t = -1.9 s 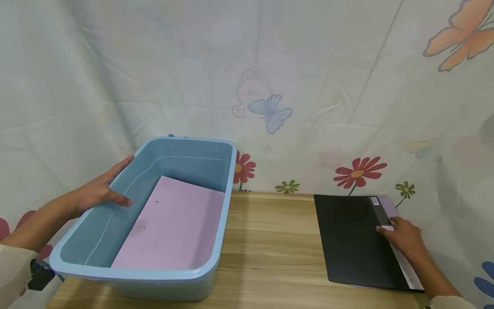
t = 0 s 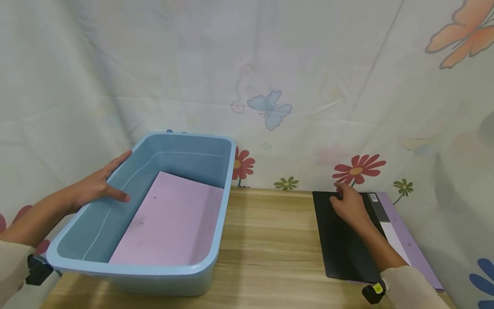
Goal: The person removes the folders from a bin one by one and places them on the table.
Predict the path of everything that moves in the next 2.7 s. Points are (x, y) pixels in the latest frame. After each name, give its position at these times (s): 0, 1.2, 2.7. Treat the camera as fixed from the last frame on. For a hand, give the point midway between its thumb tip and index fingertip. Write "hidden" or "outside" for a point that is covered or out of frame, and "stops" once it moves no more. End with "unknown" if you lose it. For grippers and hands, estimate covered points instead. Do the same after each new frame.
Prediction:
right hand: (326, 188) (289, 157) (221, 132)

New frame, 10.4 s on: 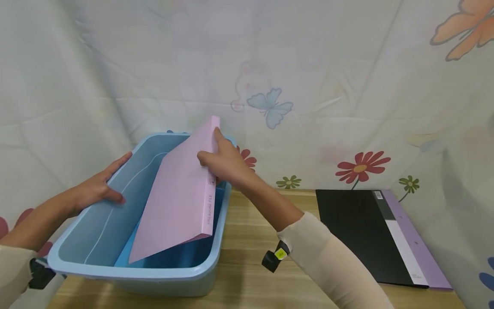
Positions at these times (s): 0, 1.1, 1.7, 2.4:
light pink folder: hidden (181, 187) (203, 185) (229, 183)

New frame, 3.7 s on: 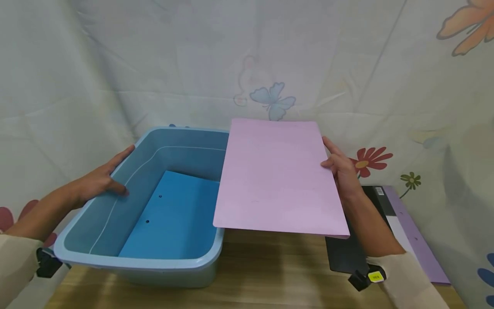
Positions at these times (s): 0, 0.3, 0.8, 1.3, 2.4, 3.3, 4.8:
light pink folder: hidden (287, 178) (298, 186) (310, 202) (334, 227) (338, 230) (331, 230)

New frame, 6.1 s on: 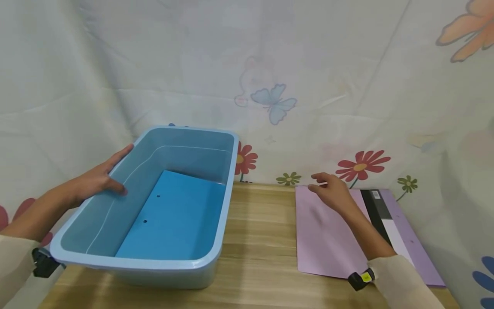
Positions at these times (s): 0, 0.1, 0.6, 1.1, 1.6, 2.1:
right hand: (303, 180) (301, 179) (286, 170) (275, 163) (259, 150) (246, 136)

